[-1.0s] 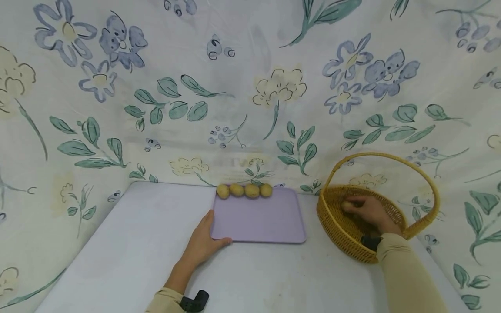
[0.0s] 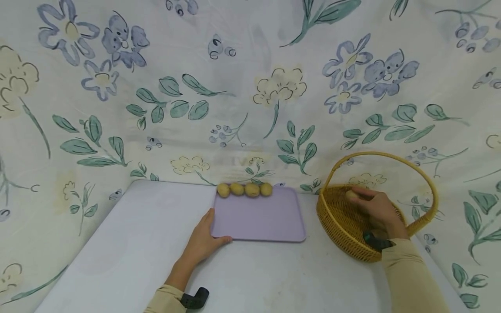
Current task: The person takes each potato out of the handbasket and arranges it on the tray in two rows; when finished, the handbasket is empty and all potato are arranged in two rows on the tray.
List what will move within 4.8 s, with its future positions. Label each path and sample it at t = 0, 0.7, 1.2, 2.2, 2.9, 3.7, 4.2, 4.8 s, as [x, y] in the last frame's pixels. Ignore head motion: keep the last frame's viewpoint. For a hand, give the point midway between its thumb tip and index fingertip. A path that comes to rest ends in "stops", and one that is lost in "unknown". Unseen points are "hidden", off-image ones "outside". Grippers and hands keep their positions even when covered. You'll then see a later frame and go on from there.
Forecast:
small yellow potato: [352, 196] [351, 193] [346, 192] [300, 189] [259, 194] [229, 200] [223, 201] [219, 204]
right hand: [346, 193] [346, 191] [341, 190] [294, 190] [251, 193] [222, 199] [214, 201] [210, 204]

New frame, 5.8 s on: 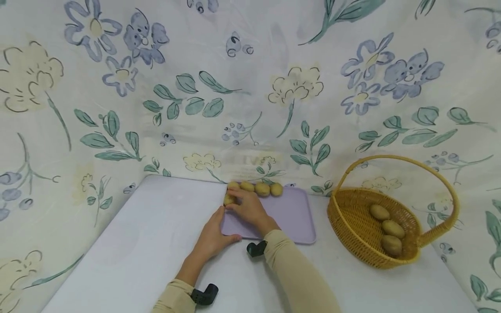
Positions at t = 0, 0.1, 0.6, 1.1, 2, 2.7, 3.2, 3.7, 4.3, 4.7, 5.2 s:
right hand: [222, 198] [224, 196] [236, 191] [256, 187] [311, 185] [371, 188] [379, 189] [380, 191] [373, 198] [373, 199] [371, 203]

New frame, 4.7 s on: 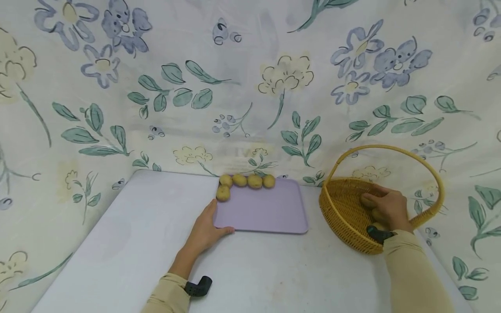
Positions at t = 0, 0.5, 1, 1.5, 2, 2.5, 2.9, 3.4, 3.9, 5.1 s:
oval yellow potato: [368, 200] [368, 200] [367, 199] [367, 200] [367, 200] [365, 196] [364, 190] [361, 184] [356, 181] [317, 179]
right hand: [363, 189] [361, 193] [359, 196] [359, 197] [359, 196] [357, 191] [357, 187] [355, 182] [351, 179] [312, 179]

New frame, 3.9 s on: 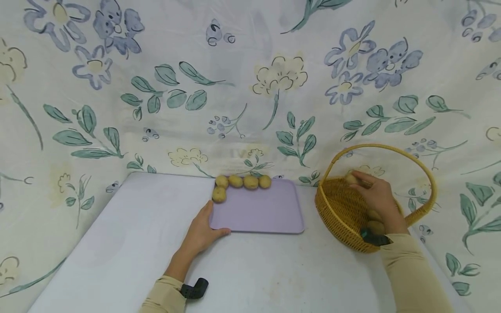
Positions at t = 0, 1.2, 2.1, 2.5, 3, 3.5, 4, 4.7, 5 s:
oval yellow potato: [351, 180] [312, 178] [259, 182] [245, 186] [236, 189] [233, 191] stops
right hand: [346, 178] [307, 179] [251, 184] [238, 187] [229, 190] [226, 193] stops

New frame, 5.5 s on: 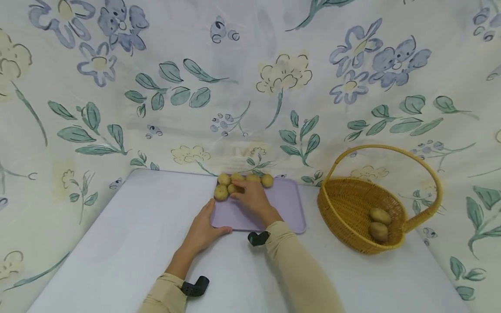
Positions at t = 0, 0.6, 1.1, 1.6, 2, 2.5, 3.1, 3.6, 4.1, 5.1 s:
oval yellow potato: [380, 216] [380, 216] [380, 216] [380, 216] [380, 216] [377, 213] [349, 203] stops
right hand: [226, 188] [256, 176] [289, 180] [331, 188] [353, 194] [361, 195] [350, 194] [350, 192] [349, 194] [342, 197]

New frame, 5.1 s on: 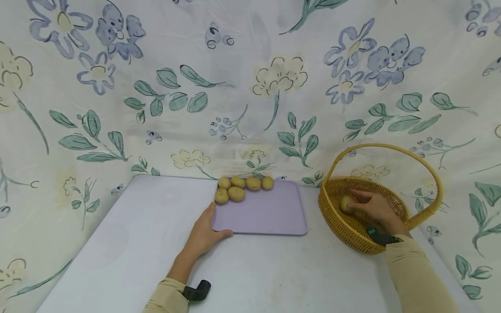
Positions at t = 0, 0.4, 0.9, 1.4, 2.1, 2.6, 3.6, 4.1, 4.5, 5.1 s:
oval yellow potato: [348, 204] [348, 204] [346, 203] [346, 202] [347, 193] [354, 184] [323, 186] [295, 189] [281, 189] [265, 190]
right hand: [343, 197] [341, 200] [340, 202] [341, 201] [345, 192] [353, 184] [317, 182] [291, 185] [276, 185] [260, 187]

